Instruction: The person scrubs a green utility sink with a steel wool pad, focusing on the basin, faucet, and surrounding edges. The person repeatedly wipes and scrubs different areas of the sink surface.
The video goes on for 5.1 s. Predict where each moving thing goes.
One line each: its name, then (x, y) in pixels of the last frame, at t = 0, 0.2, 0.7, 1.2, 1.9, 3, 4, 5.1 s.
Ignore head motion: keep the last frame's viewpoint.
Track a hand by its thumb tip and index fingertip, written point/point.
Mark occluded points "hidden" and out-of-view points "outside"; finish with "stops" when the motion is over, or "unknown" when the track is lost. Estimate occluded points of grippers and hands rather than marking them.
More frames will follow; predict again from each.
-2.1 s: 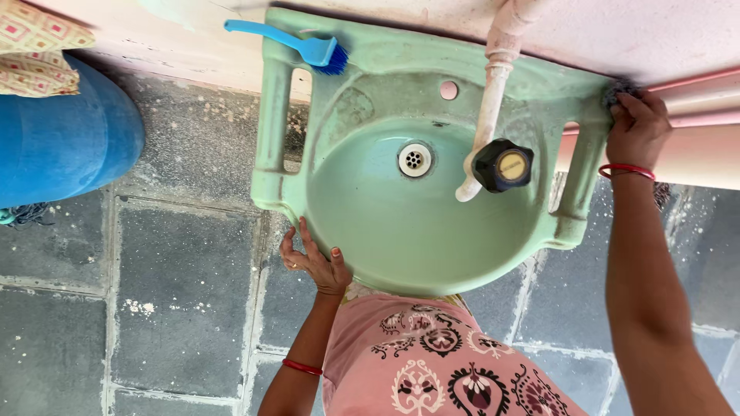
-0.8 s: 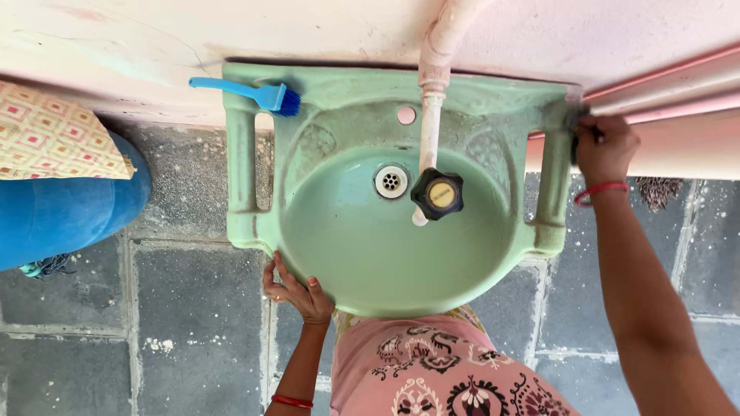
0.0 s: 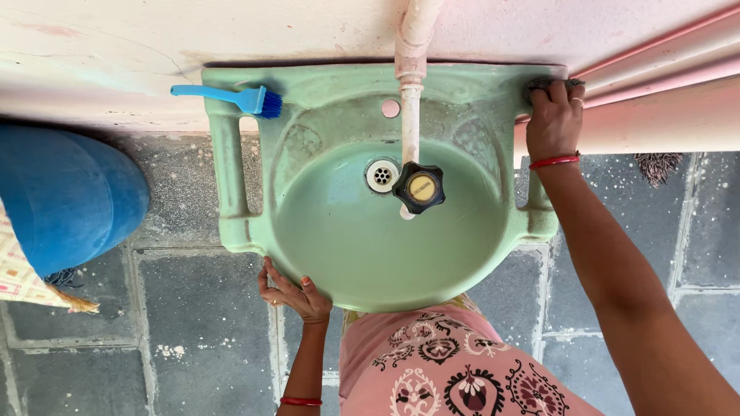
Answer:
dark grey steel wool pad: (553, 87) (545, 98) (554, 115) (565, 155) (559, 134) (575, 184) (496, 143) (523, 158)
left hand: (303, 279)/(267, 260) (304, 280)/(269, 259) (303, 283)/(268, 264) (299, 287)/(257, 271) (304, 289)/(262, 279) (303, 293)/(260, 283) (310, 282)/(273, 261) (306, 283)/(270, 267)
right hand: (547, 109)/(536, 106) (543, 117)/(536, 111) (559, 123)/(554, 117) (570, 161)/(564, 159) (543, 155)/(546, 153) (569, 177)/(573, 165) (500, 150)/(506, 139) (522, 175)/(530, 173)

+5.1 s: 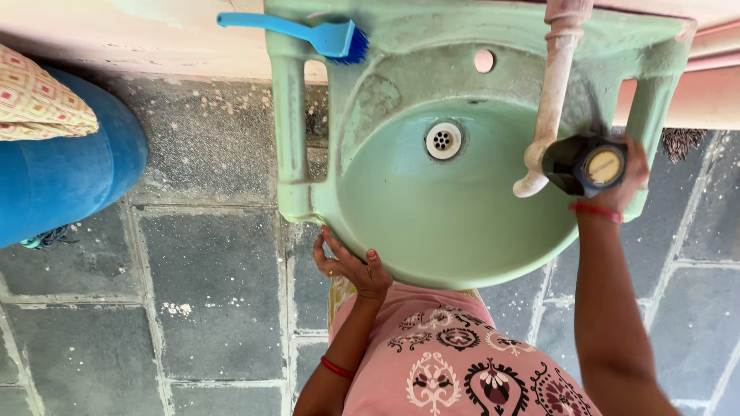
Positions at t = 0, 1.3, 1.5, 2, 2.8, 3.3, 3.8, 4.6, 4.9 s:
dark grey steel wool pad: (600, 131) (595, 115) (597, 125) (603, 150) (571, 211) (568, 211) (564, 206) (590, 117) (582, 145)
right hand: (595, 149)/(605, 147) (601, 126)/(606, 123) (592, 159)/(602, 162) (588, 159)/(598, 157) (592, 168)/(599, 172) (581, 170)/(590, 170) (579, 164)/(586, 175) (589, 128)/(595, 120) (576, 143)/(583, 142)

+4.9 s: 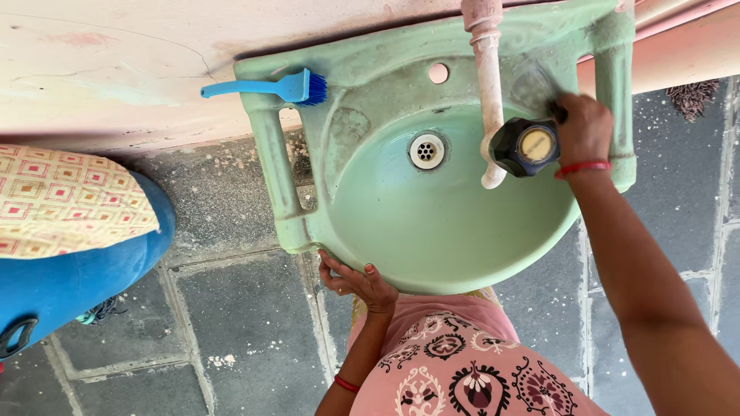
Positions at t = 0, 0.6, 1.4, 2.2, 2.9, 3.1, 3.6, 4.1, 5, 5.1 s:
dark grey steel wool pad: (557, 111) (537, 74) (524, 65) (499, 54) (495, 61) (470, 55) (435, 73) (442, 81) (360, 138) (381, 123)
left hand: (363, 266)/(319, 253) (360, 263)/(315, 250) (360, 261)/(313, 252) (360, 257)/(311, 245) (361, 257)/(311, 248) (363, 256)/(311, 246) (363, 254)/(313, 246) (373, 254)/(319, 244) (295, 271)/(238, 267) (300, 262)/(245, 247)
right hand: (551, 111)/(558, 108) (552, 87)/(552, 77) (529, 71)/(527, 58) (501, 62)/(501, 52) (489, 68)/(494, 62) (464, 72)/(470, 62) (438, 85)/(444, 76) (445, 91)/(456, 78) (380, 134)/(377, 121) (392, 133)/(386, 118)

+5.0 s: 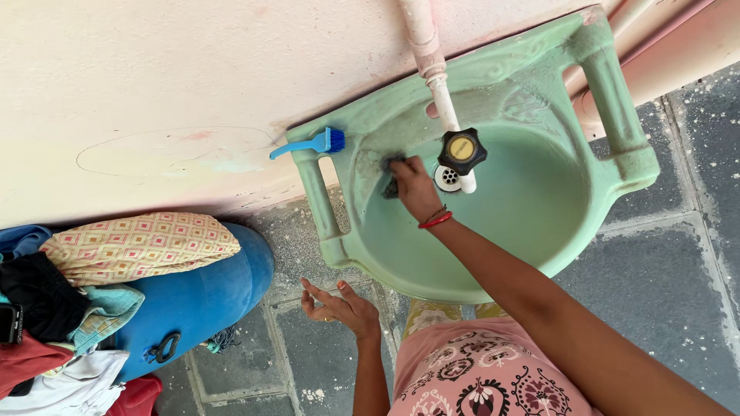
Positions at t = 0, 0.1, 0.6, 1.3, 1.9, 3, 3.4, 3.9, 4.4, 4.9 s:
dark grey steel wool pad: (393, 173) (410, 159) (390, 186) (514, 126) (420, 158) (446, 140) (451, 140) (445, 153) (401, 172) (455, 157)
left hand: (339, 279)/(302, 279) (343, 272)/(306, 263) (340, 252)/(304, 233) (339, 267)/(307, 236) (334, 267)/(305, 235) stops
right hand: (409, 168)/(405, 157) (422, 165)/(414, 154) (403, 195)/(391, 185) (477, 141)/(497, 129) (431, 168)/(427, 156) (452, 147)/(452, 142) (452, 149)/(448, 138) (459, 139)/(469, 130) (422, 171)/(418, 161) (460, 136)/(455, 129)

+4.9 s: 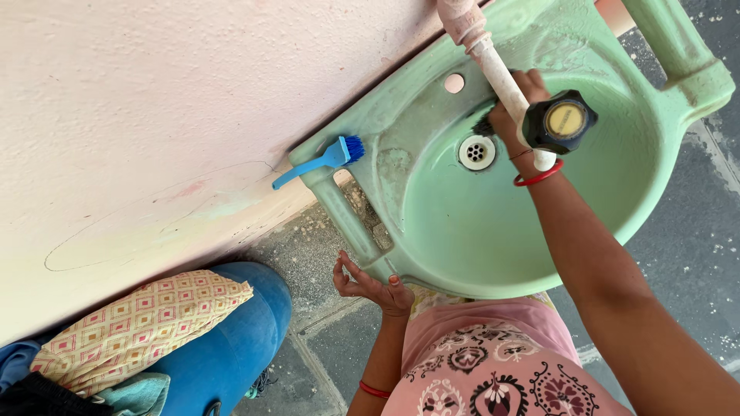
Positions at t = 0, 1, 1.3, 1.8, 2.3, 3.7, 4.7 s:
dark grey steel wool pad: (489, 119) (543, 62) (458, 122) (404, 175) (435, 129) (408, 170) (440, 119)
left hand: (388, 278)/(340, 253) (387, 282)/(337, 259) (386, 279)/(335, 254) (391, 279)/(340, 253) (387, 281)/(336, 257) (389, 282)/(340, 255) (394, 276)/(354, 246)
right hand: (490, 93)/(483, 86) (541, 80)/(546, 65) (472, 109)/(479, 103) (420, 188)/(405, 172) (438, 145)/(429, 132) (423, 177)/(410, 167) (434, 134)/(443, 112)

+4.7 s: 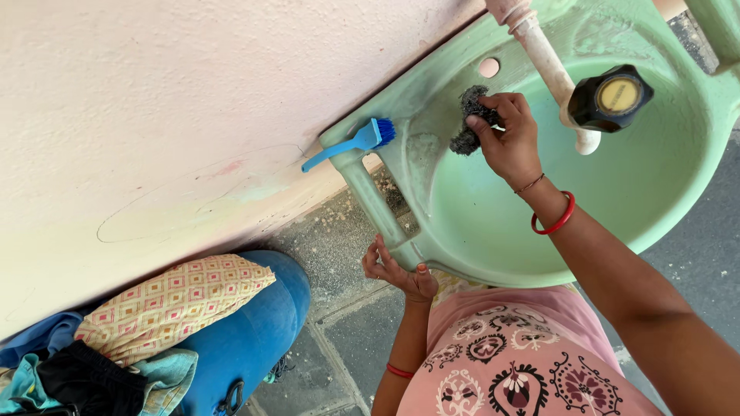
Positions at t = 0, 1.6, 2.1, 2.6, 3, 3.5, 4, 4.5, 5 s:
dark grey steel wool pad: (473, 114) hidden hidden (436, 103) (420, 68) (414, 71) (413, 82) (407, 94) (410, 118)
left hand: (420, 268)/(380, 238) (429, 220)/(395, 208) (425, 227)/(390, 208) (437, 200)/(393, 181) (430, 186)/(389, 166) (427, 194)/(385, 171) (425, 199)/(383, 172) (425, 201)/(382, 175) (423, 205)/(382, 177)

